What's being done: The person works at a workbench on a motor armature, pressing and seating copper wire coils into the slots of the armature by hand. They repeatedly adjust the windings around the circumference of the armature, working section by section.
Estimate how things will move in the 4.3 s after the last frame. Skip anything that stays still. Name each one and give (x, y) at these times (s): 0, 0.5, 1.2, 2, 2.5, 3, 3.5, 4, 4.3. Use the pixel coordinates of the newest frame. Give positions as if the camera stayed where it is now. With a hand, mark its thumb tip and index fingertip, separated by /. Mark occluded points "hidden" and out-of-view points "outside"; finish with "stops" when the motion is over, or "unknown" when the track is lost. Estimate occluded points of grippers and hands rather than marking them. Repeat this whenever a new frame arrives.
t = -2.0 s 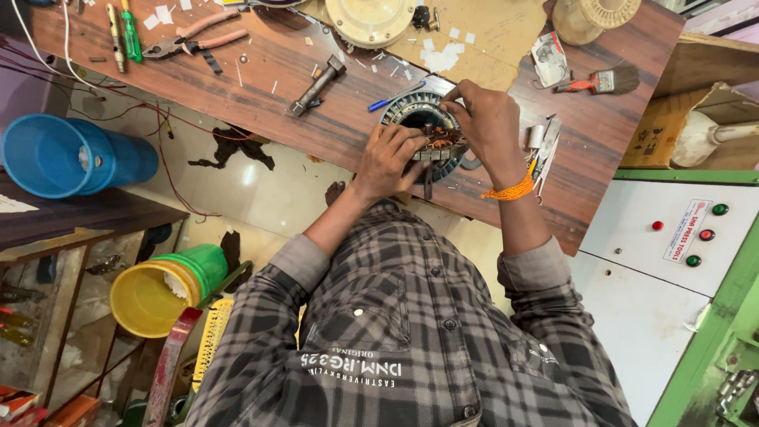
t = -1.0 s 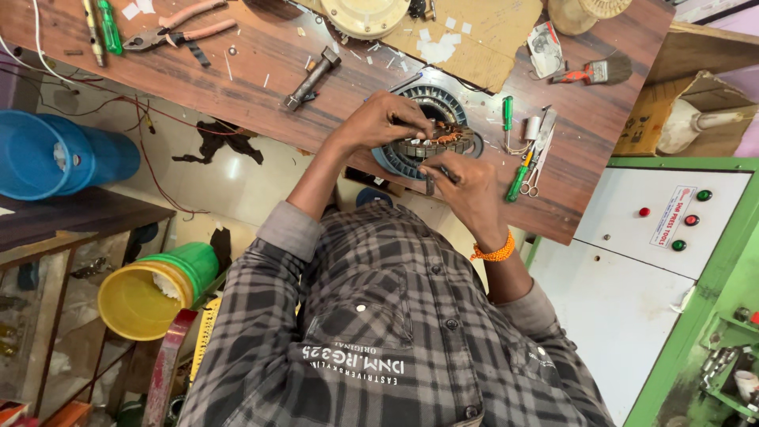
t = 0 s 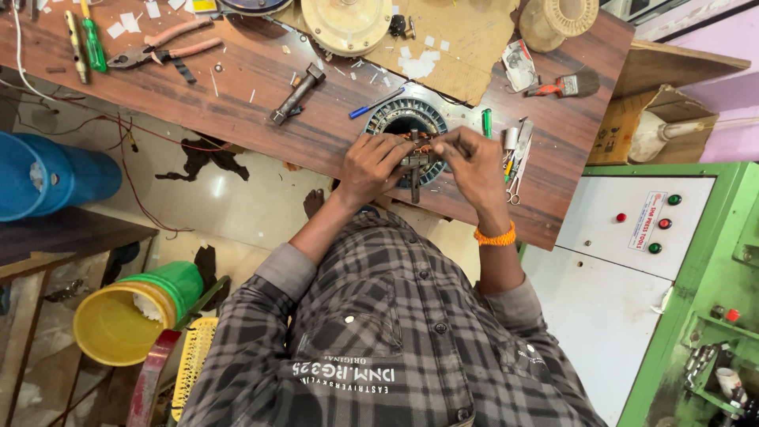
left hand: (409, 165)/(410, 142) (420, 145)/(398, 143) (403, 146)/(414, 140) (413, 167)/(409, 146) (422, 168)/(405, 146) (425, 135)/(428, 124) (410, 153)/(416, 142) (413, 173)/(411, 144) (413, 168)/(411, 143)
right hand: (436, 143)/(437, 144) (419, 106)/(422, 102) (421, 180)/(424, 177) (441, 166)/(445, 162) (431, 115)/(436, 113) (424, 133)/(433, 129) (417, 192)/(417, 191) (454, 175)/(454, 172) (433, 139)/(436, 141)

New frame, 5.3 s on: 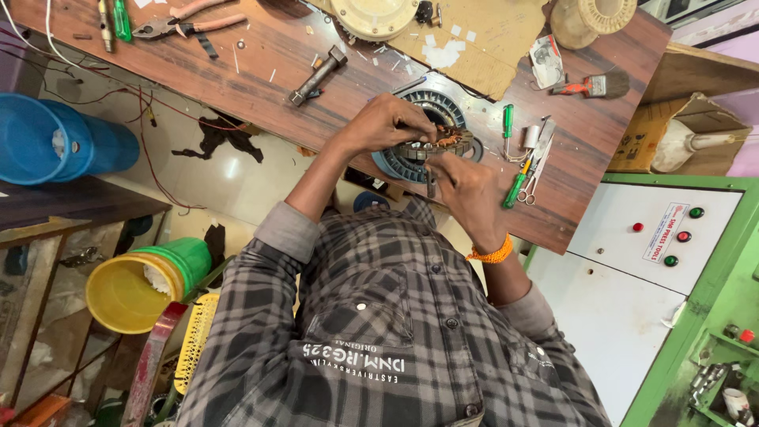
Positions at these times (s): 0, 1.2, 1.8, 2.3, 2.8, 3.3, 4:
left hand: (424, 139)/(434, 132) (437, 139)/(427, 119) (424, 134)/(435, 125) (427, 162)/(435, 131) (427, 156)/(429, 132) (439, 124)/(431, 110) (421, 136)/(431, 127)
right hand: (432, 168)/(434, 163) (443, 108)/(450, 105) (425, 154)/(435, 151) (465, 178)/(465, 172) (453, 138)/(452, 137) (439, 100)/(446, 97) (421, 167)/(426, 163)

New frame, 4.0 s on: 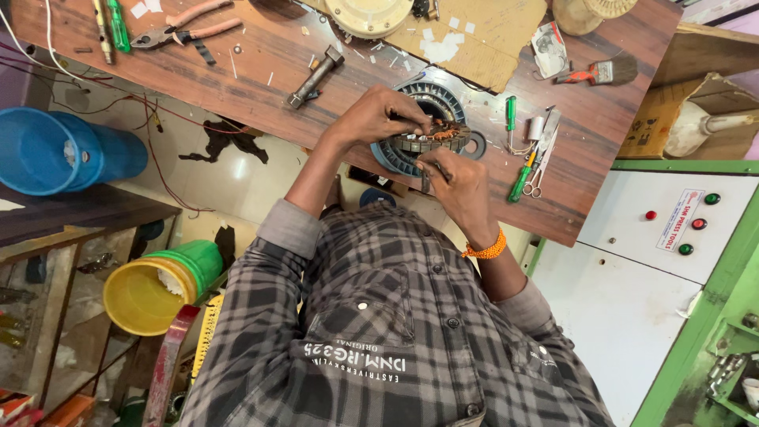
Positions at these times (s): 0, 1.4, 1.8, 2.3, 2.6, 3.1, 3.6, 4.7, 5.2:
left hand: (420, 132)/(430, 122) (424, 151)/(420, 133) (422, 152)/(419, 133) (437, 129)/(415, 122) (425, 130)/(434, 119) (425, 154)/(427, 134) (426, 159)/(422, 139) (416, 137)/(425, 129) (427, 162)/(429, 133)
right hand: (420, 164)/(425, 160) (456, 155)/(456, 153) (450, 127)/(451, 126) (437, 96)/(441, 95) (438, 121)/(439, 117) (434, 182)/(435, 178) (450, 157)/(454, 158) (419, 156)/(429, 153) (467, 179)/(467, 176)

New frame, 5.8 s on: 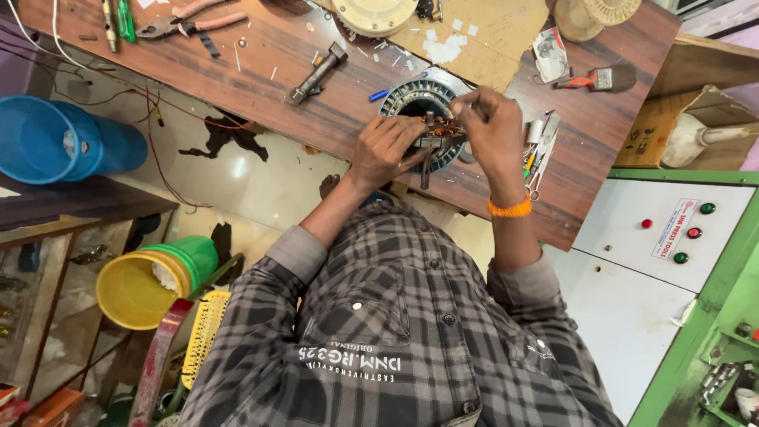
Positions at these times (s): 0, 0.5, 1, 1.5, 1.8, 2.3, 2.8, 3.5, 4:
left hand: (427, 148)/(422, 124) (439, 118)/(432, 101) (417, 129)/(428, 118) (427, 155)/(426, 125) (426, 148)/(421, 126) (434, 122)/(419, 111) (413, 132)/(423, 123) (419, 156)/(421, 129) (424, 154)/(425, 128)
right hand: (456, 108)/(458, 109) (440, 87)/(446, 83) (427, 159)/(431, 155) (467, 173)/(467, 167) (448, 142)/(452, 144) (443, 93)/(447, 91) (421, 156)/(430, 152) (442, 186)/(440, 181) (449, 148)/(448, 148)

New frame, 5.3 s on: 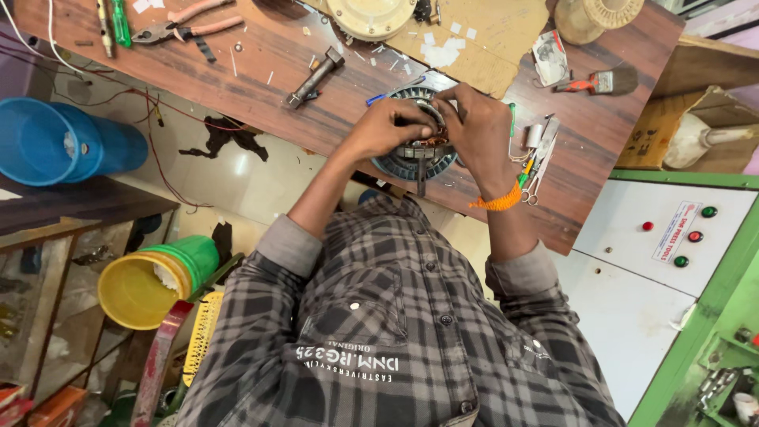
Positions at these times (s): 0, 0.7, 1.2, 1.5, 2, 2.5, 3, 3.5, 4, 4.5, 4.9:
left hand: (428, 133)/(434, 124) (419, 165)/(418, 137) (419, 159)/(422, 132) (420, 156)/(421, 129) (431, 127)/(419, 117) (411, 138)/(420, 129) (413, 158)/(416, 135) (417, 159)/(422, 134) (420, 146)/(425, 124) (438, 119)/(445, 111) (426, 131)/(434, 123)
right hand: (437, 101)/(444, 99) (440, 186)/(441, 183) (442, 145)/(447, 147) (441, 105)/(446, 109) (433, 89)/(441, 87) (423, 167)/(425, 162) (431, 188)/(427, 182) (451, 160)/(454, 156) (445, 93)/(449, 94) (447, 104)/(451, 102) (429, 164)/(431, 164)

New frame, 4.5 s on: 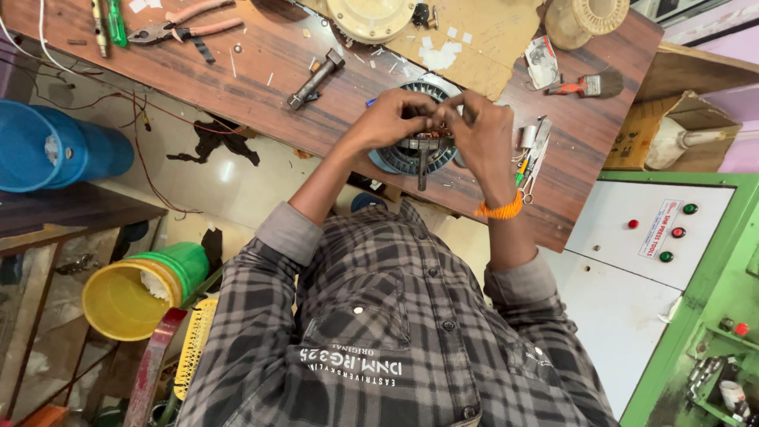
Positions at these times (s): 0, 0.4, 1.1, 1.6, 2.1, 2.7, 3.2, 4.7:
left hand: (435, 124)/(441, 116) (423, 135)/(430, 127) (424, 159)/(420, 133) (427, 156)/(416, 131) (419, 129)/(425, 121) (421, 168)/(422, 137) (422, 163)/(419, 133) (408, 159)/(412, 138)
right hand: (444, 109)/(448, 107) (426, 169)/(428, 168) (453, 152)/(452, 150) (435, 96)/(440, 96) (429, 120)/(435, 117) (449, 181)/(447, 177) (443, 145)/(445, 143) (413, 190)/(416, 186)

